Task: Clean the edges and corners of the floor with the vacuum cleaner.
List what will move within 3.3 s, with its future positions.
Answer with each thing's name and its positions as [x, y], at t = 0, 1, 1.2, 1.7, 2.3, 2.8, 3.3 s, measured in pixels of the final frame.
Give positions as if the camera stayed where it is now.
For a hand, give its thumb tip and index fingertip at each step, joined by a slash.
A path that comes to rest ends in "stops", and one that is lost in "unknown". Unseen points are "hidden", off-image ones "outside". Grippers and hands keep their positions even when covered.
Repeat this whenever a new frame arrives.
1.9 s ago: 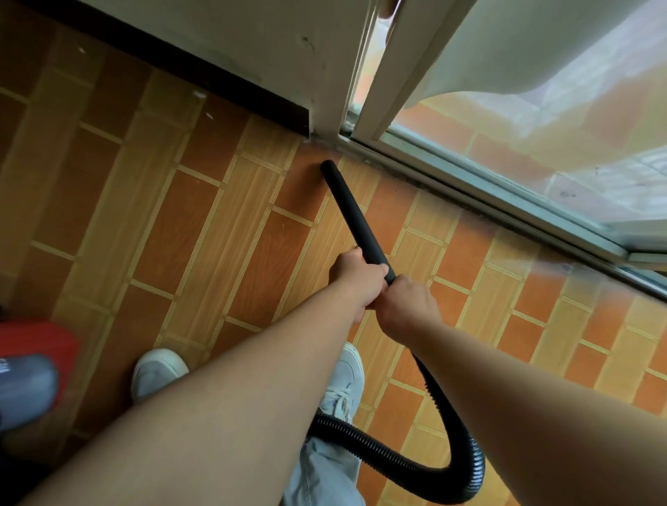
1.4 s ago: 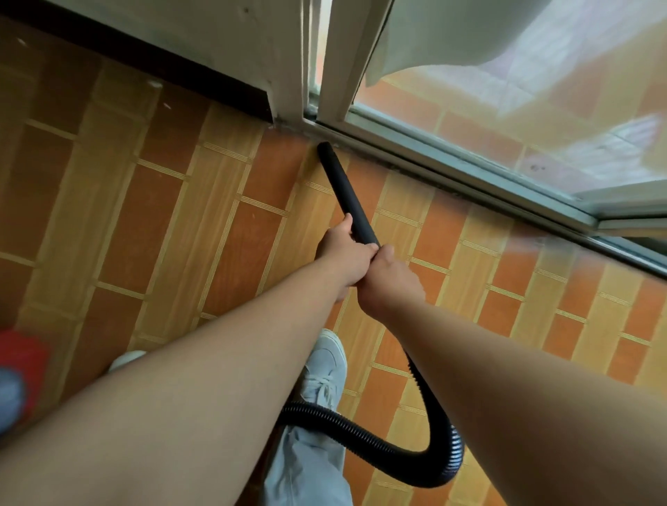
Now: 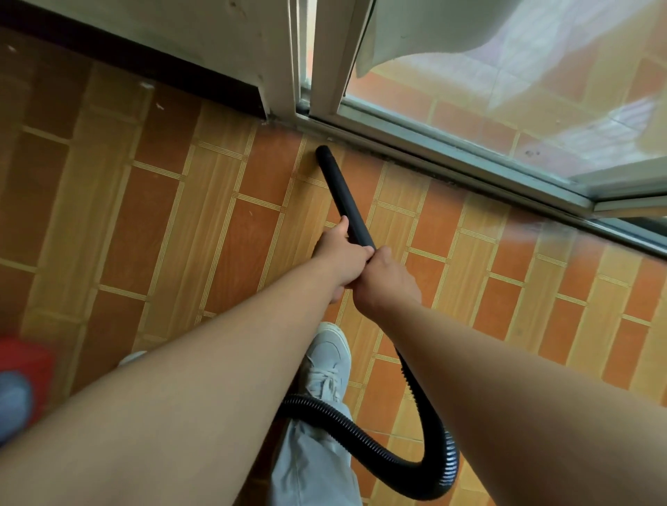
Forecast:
black vacuum hose with nozzle: [361, 235] [273, 198] [235, 185] [189, 172] [175, 162] [193, 171] [241, 184]
left hand: [372, 251]/[342, 216] [286, 208]/[256, 184] [245, 196]/[218, 173] [198, 184]/[174, 163] [182, 175]/[163, 152] [198, 182]/[178, 158] [245, 195]/[226, 171]
right hand: [361, 274]/[373, 268] [295, 239]/[296, 225] [259, 226]/[262, 208] [213, 210]/[216, 195] [192, 208]/[202, 189] [217, 215]/[225, 195] [260, 230]/[266, 211]

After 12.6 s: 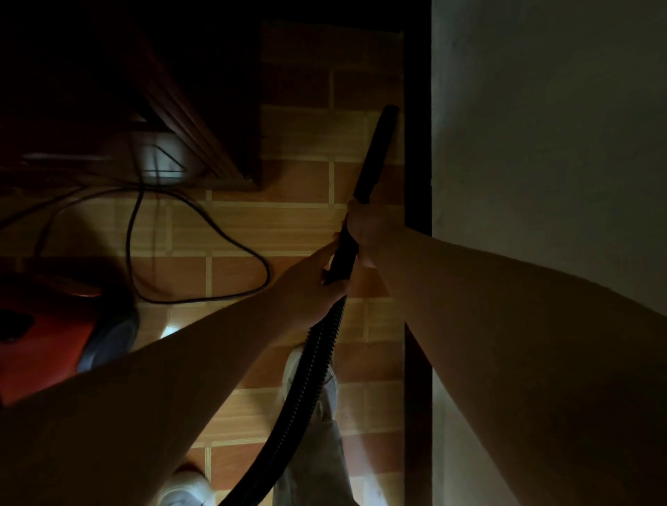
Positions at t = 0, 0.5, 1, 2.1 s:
black vacuum hose with nozzle: [347, 248] [348, 240] [343, 227] [312, 219]
left hand: [351, 280]/[346, 232] [366, 263]/[359, 208] [359, 246]/[350, 194] [338, 236]/[320, 192]
right hand: [348, 202]/[357, 202] [359, 189]/[372, 182] [351, 179]/[359, 175] [298, 179]/[316, 137]

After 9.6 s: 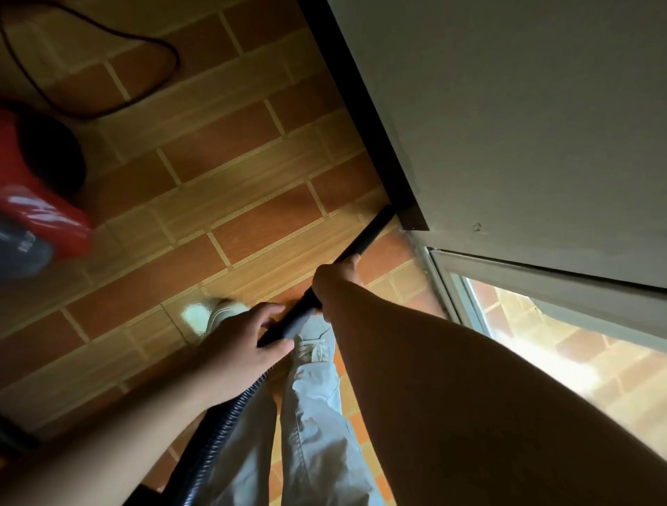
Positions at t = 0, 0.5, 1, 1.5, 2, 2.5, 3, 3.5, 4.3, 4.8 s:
black vacuum hose with nozzle: [308, 302] [290, 300] [327, 352] [354, 403] [374, 446] [388, 470] [397, 501] outside outside outside
left hand: [295, 338]/[288, 306] [276, 335]/[269, 298] [321, 398]/[313, 359] [347, 452]/[346, 414] [363, 471]/[360, 452] [383, 495]/[385, 488] outside outside outside outside

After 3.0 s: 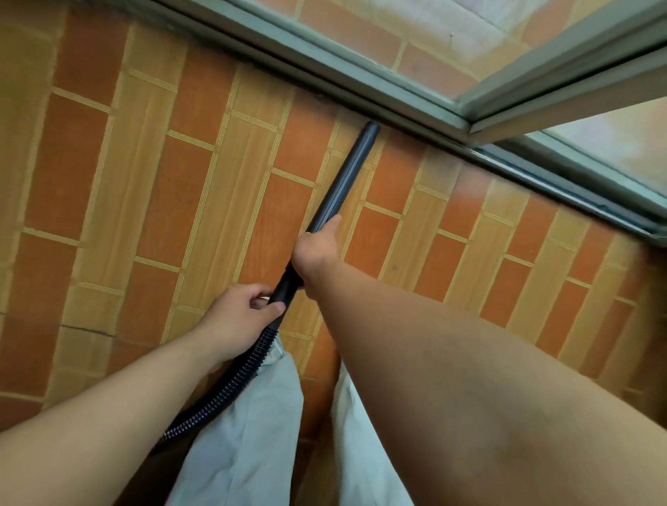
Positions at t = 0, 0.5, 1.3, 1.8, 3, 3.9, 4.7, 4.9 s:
black vacuum hose with nozzle: [289, 284] [311, 286] [336, 292] [394, 297] [490, 306] [555, 298] [604, 317] [612, 325]
left hand: [284, 301]/[282, 290] [303, 307]/[303, 306] [341, 311]/[333, 316] [400, 316]/[395, 310] [503, 328]/[488, 320] [582, 313]/[558, 303] [634, 334]/[611, 326] [640, 345]/[619, 336]
right hand: [305, 240]/[339, 215] [333, 240]/[337, 246] [353, 248]/[357, 253] [410, 258]/[406, 264] [507, 280]/[495, 284] [564, 278]/[545, 284] [609, 300]/[592, 299] [617, 310]/[600, 307]

